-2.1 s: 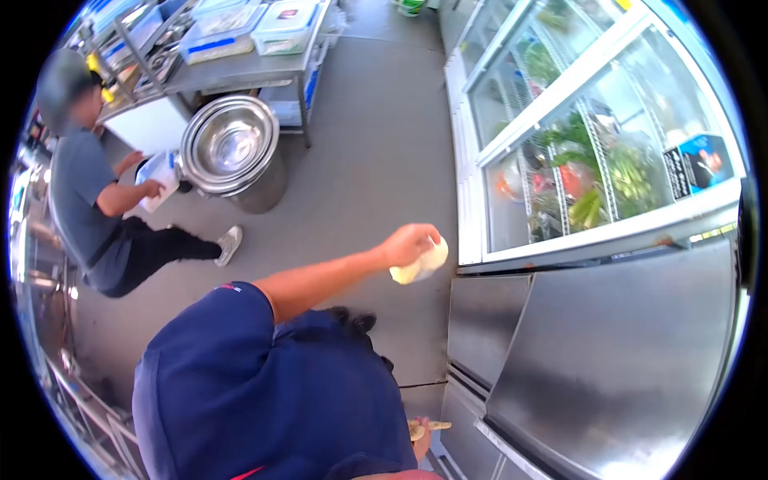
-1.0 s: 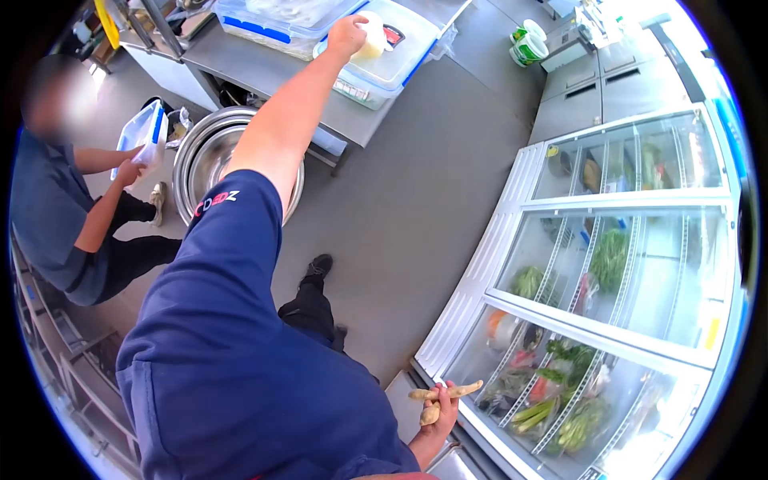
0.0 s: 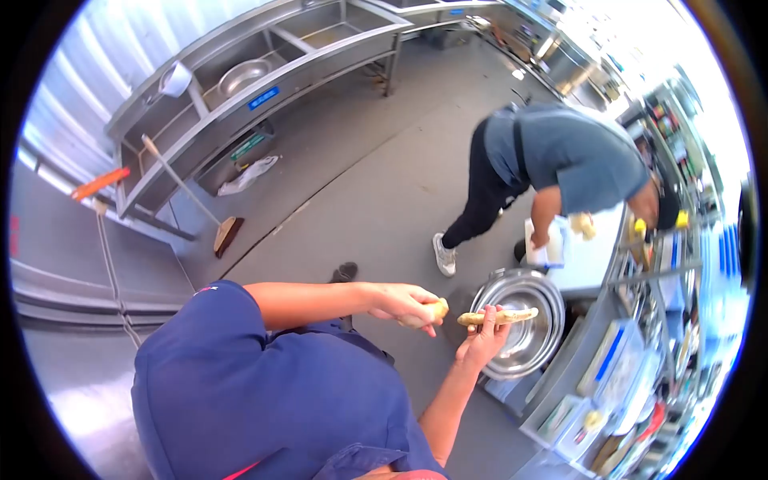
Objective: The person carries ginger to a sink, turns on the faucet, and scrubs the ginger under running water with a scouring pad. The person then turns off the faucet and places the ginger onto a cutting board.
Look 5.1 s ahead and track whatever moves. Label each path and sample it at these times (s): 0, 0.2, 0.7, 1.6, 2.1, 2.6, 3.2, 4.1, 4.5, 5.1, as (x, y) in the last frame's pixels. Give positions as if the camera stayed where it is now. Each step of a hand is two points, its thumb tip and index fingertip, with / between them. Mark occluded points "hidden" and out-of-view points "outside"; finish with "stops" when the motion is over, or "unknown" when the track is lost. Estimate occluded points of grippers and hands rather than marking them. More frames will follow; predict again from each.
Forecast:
long branched ginger root: (499, 317) (422, 199) (369, 56) outside outside outside outside outside (466, 3) (460, 1)
small ginger piece: (434, 311) (375, 209) (370, 88) (436, 10) outside outside outside outside (460, 9) (456, 8)
left hand: (428, 325)/(441, 322) (381, 214)/(394, 205) (382, 83)/(385, 81) (443, 5)/(442, 11) outside outside outside outside (465, 8)/(460, 8) (465, 9)/(459, 6)
right hand: (494, 310)/(499, 308) (422, 217)/(427, 215) (379, 91)/(384, 84) (481, 33)/(479, 33) (511, 76)/(510, 77) (511, 6)/(510, 7) outside outside outside outside

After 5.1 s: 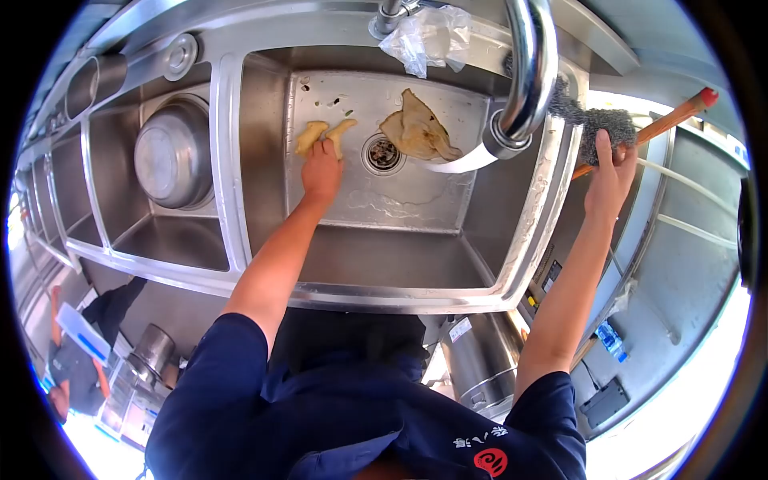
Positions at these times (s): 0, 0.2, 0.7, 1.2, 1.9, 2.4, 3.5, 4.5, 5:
long branched ginger root: (337, 134) (343, 129) (351, 144) (347, 130) (393, 177) (399, 172) hidden (412, 183) (410, 186)
round steel wool scourer: (606, 132) (587, 122) (545, 202) (477, 170) (398, 166) hidden (412, 187) hidden hidden
elongated dark steel wool scourer: (557, 98) (557, 98) (485, 44) (537, 61) stops
left hand: (343, 164)/(329, 143) (348, 156)/(335, 136) (477, 72)/(474, 69) (356, 148)/(345, 138) (404, 181)/(406, 167) (405, 183)/(409, 170) (396, 161)/(404, 168) (401, 167)/(412, 171) (392, 173)/(403, 170)
right hand: (605, 132)/(616, 126) (592, 122)/(597, 111) (545, 196)/(556, 185) (478, 169)/(489, 161) (404, 175)/(414, 157) (415, 153)/(422, 145) (423, 160)/(430, 154) stops

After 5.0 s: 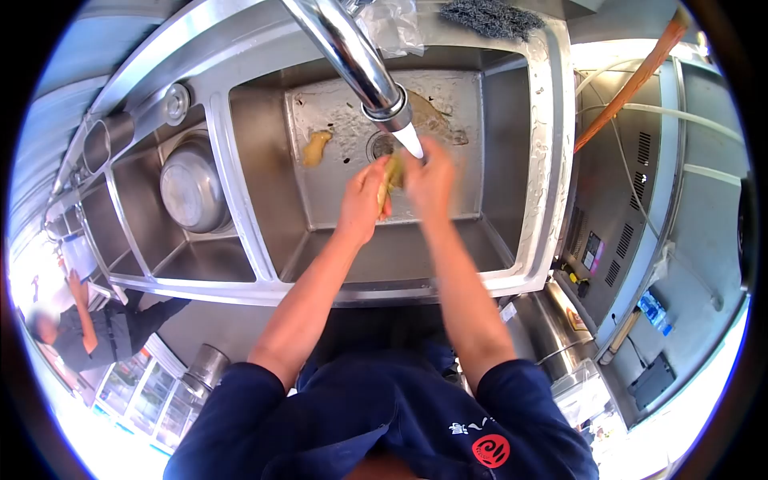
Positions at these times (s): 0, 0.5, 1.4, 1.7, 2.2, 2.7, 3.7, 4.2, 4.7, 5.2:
long branched ginger root: (390, 178) (362, 118) stops
short straight ginger piece: hidden (396, 195) (400, 180) (407, 172) (408, 169) (418, 145) (412, 160) (408, 168) (410, 173) (405, 165)
round steel wool scourer: hidden (427, 163) (417, 150) (432, 143) (457, 141) (413, 172) (426, 163) (447, 116) (433, 131) (434, 138)
left hand: (379, 168)/(393, 163) (393, 165)/(415, 166) (392, 165)/(402, 165) (401, 150)/(410, 148) (408, 146)/(424, 144) (408, 137)/(424, 132) (403, 142)/(408, 133) (401, 144)/(415, 140) (404, 152)/(419, 146) (397, 143)/(410, 140)
right hand: (408, 149)/(413, 145) (423, 155)/(427, 150) (409, 155)/(414, 149) (422, 147)/(425, 143) (451, 132)/(462, 128) (413, 162)/(417, 157) (417, 152)/(422, 150) (442, 111)/(449, 108) (425, 136)/(431, 131) (426, 130)/(435, 126)

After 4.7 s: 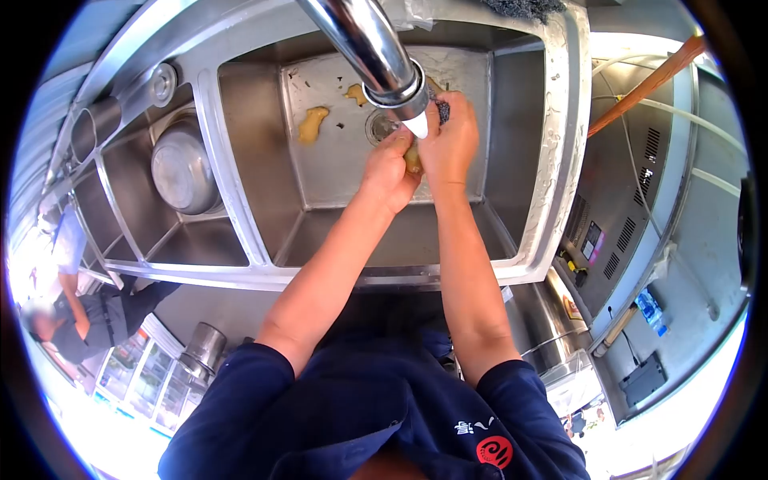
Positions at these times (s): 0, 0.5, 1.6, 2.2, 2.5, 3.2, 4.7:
short straight ginger piece: (413, 156) (408, 147) (393, 168) (416, 135) (428, 119) (407, 123) (409, 151)
round steel wool scourer: (440, 113) (441, 121) (411, 184) (447, 148) (439, 159) (451, 134) (434, 121)
left hand: (407, 133)/(424, 127) (400, 123)/(414, 121) (388, 128)/(409, 137) (427, 124)/(446, 120) (423, 110)/(443, 105) (397, 105)/(410, 110) (393, 113)/(424, 132)
right hand: (431, 118)/(438, 113) (433, 111)/(442, 107) (406, 186)/(413, 180) (437, 136)/(441, 132) (433, 159)/(438, 155) (435, 117)/(441, 109) (429, 111)/(438, 108)

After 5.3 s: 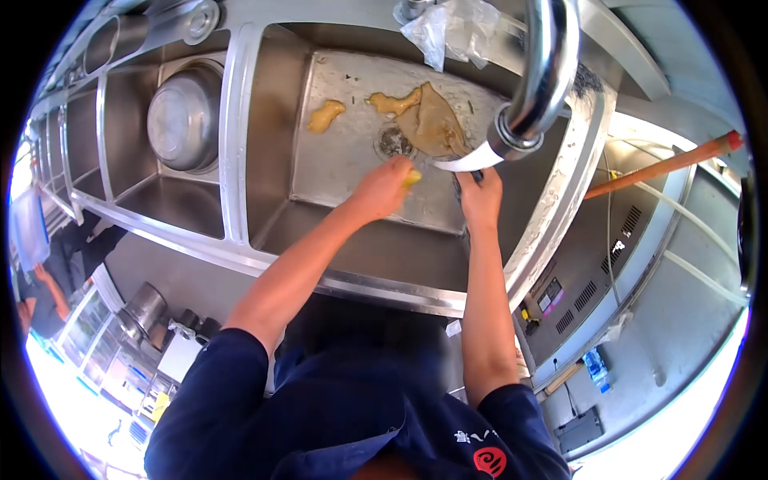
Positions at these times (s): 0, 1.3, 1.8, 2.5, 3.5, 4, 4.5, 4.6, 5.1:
long branched ginger root: (394, 102) hidden (431, 198) (427, 176) (425, 211) (430, 206) (435, 202) (435, 199) (433, 187)
short straight ginger piece: (410, 179) (382, 178) stops
round steel wool scourer: (469, 178) (446, 185) (460, 186) (464, 199) (456, 158) (436, 150) (471, 163) (449, 172) (472, 152)
left hand: (408, 187)/(404, 170) (430, 162)/(435, 177) (441, 173)/(446, 189) (420, 139)/(435, 147) (432, 141)/(447, 148) (412, 128)/(425, 124) (432, 158)/(449, 153) (428, 140)/(444, 137) (429, 146)/(441, 144)
right hand: (458, 165)/(462, 167) (444, 178)/(447, 173) (453, 179)/(460, 173) (458, 182)/(463, 177) (451, 152)/(458, 149) (430, 152)/(439, 148) (462, 155)/(469, 159) (445, 160)/(451, 164) (464, 140)/(471, 140)

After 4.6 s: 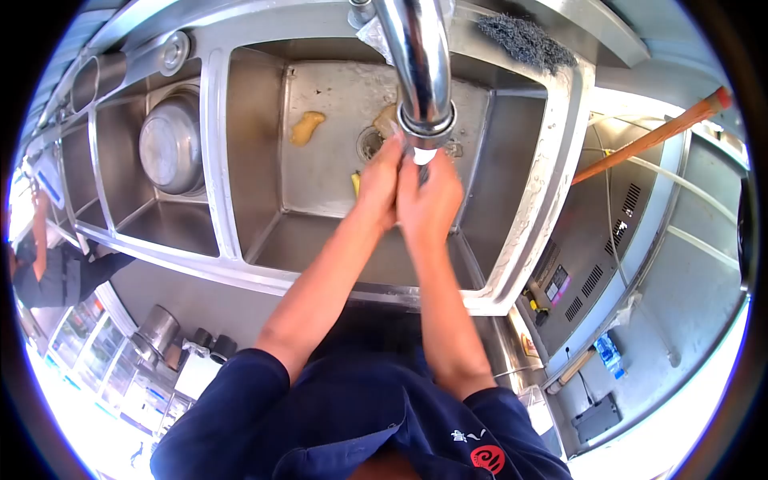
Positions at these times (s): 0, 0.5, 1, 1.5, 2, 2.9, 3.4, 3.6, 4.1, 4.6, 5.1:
long branched ginger root: (410, 199) (407, 187) (397, 193) (412, 203) (404, 173) (393, 190) (394, 179) (399, 168) (398, 167) (393, 165) (397, 160)
round steel wool scourer: (421, 170) (444, 147) (408, 163) (434, 176) (436, 160) (407, 173) (410, 171) (435, 171) (425, 175) (425, 173) (429, 199)
left hand: (399, 141)/(417, 135) (398, 147)/(414, 143) (388, 140)/(399, 140) (403, 151)/(413, 149) (409, 170)/(411, 148) (406, 193)/(416, 175) (400, 189)/(409, 171) (404, 185)/(407, 166) (393, 180)/(396, 161) (390, 180)/(396, 162) (403, 168)/(404, 155)
right hand: (415, 159)/(422, 162) (434, 136)/(442, 135) (407, 163)/(416, 158) (416, 167)/(426, 163) (432, 143)/(434, 141) (409, 173)/(413, 168) (411, 175)/(418, 164) (426, 161)/(435, 155) (418, 152)/(428, 156) (416, 154)/(424, 154) (427, 171)/(428, 170)

